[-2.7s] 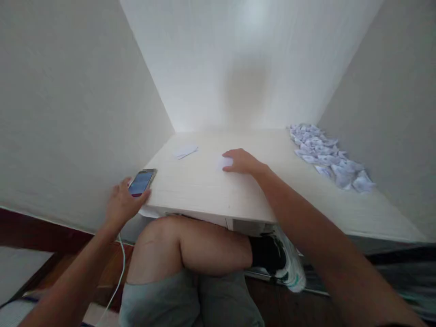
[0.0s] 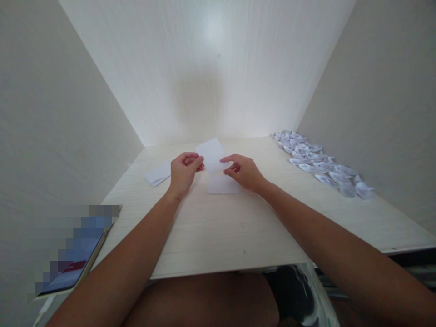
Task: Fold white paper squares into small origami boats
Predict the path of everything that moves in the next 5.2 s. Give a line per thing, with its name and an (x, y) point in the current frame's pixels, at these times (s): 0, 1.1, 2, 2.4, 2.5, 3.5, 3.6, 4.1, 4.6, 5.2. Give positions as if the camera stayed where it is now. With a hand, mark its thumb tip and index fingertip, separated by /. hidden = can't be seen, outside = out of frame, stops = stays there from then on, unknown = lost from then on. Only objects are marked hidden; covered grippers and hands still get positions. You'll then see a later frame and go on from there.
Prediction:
white paper square: (212, 154) (217, 157) (219, 162) stops
left hand: (206, 157)/(198, 156) (216, 164)/(212, 169) (216, 162)/(210, 156) stops
right hand: (226, 170)/(219, 162) (222, 162)/(224, 160) (222, 160)/(226, 151) (222, 161)/(224, 153) stops

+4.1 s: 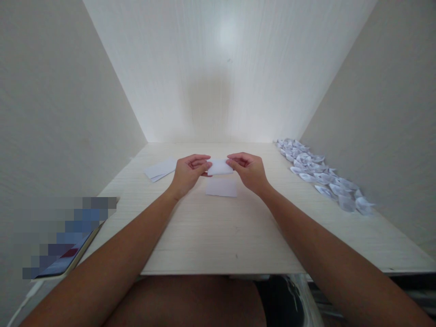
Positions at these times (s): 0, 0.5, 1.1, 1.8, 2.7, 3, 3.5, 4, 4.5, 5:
white paper square: (219, 167) (219, 167) (220, 166) (220, 168) (219, 168) (218, 169) (218, 169) (218, 175) (219, 179) (220, 176)
left hand: (215, 163)/(211, 158) (215, 163)/(210, 159) (215, 163)/(210, 159) (216, 164)/(211, 160) (214, 165)/(209, 160) (214, 164)/(209, 160) (214, 165)/(209, 161) (215, 170)/(212, 164) (218, 174)/(216, 164) (221, 177)/(215, 167)
right hand: (225, 160)/(226, 158) (224, 160)/(227, 157) (225, 160)/(227, 157) (225, 161)/(226, 160) (225, 163)/(224, 159) (224, 163)/(224, 159) (224, 163)/(224, 162) (222, 171)/(223, 175) (220, 174)/(223, 179) (222, 170)/(224, 176)

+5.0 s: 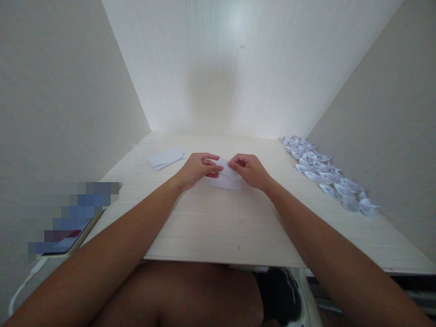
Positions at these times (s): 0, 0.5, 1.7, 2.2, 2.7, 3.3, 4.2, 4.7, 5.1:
white paper square: (225, 168) (226, 165) (222, 166) (222, 165) (222, 163) (226, 160) (227, 156) (227, 156) (225, 153)
left hand: (227, 169)/(221, 160) (225, 169)/(220, 158) (224, 173)/(221, 157) (224, 174)/(212, 149) (229, 175)/(216, 149) (236, 175)/(225, 166) (230, 168)/(212, 162) (227, 167)/(210, 165) (225, 164)/(207, 163)
right hand: (228, 163)/(229, 169) (230, 160)/(233, 166) (226, 160)/(230, 167) (226, 160)/(229, 167) (227, 158)/(231, 166) (229, 154)/(231, 162) (233, 153)/(233, 160) (232, 152)/(232, 160) (222, 164)/(224, 170)

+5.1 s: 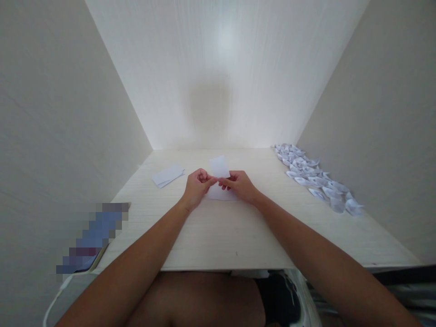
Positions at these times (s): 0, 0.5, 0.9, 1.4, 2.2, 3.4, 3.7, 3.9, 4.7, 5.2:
left hand: (220, 178)/(204, 179) (220, 179)/(205, 179) (221, 179)/(208, 176) (220, 179)/(207, 175) (211, 172)/(202, 165) (219, 177)/(217, 174) (219, 176)/(216, 175) (221, 178)/(216, 175) (218, 173)/(215, 167) (219, 173)/(215, 169)
right hand: (217, 179)/(220, 183) (217, 180)/(218, 185) (218, 181)/(220, 186) (218, 183)/(221, 188) (220, 181)/(222, 186) (221, 174)/(221, 172) (219, 175)/(220, 175) (219, 175)/(221, 177) (219, 173)/(226, 169) (219, 173)/(220, 167)

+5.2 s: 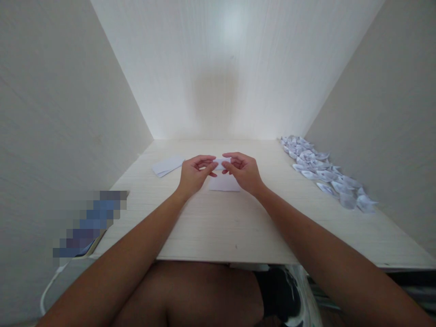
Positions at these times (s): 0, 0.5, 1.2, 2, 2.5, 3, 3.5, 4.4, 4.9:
right hand: (220, 163)/(222, 157) (220, 163)/(222, 160) (221, 165)/(221, 167) (222, 169)/(222, 172) (222, 166)/(223, 169) (223, 163)/(224, 167) stops

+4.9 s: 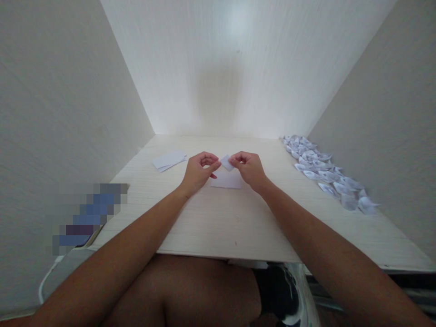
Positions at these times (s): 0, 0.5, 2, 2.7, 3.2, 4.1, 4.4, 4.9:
left hand: (224, 164)/(217, 160) (224, 166)/(219, 159) (225, 171)/(220, 158) (228, 174)/(219, 152) (228, 169)/(219, 176) (221, 160)/(215, 175) (222, 161)/(215, 175) (223, 161)/(220, 154)

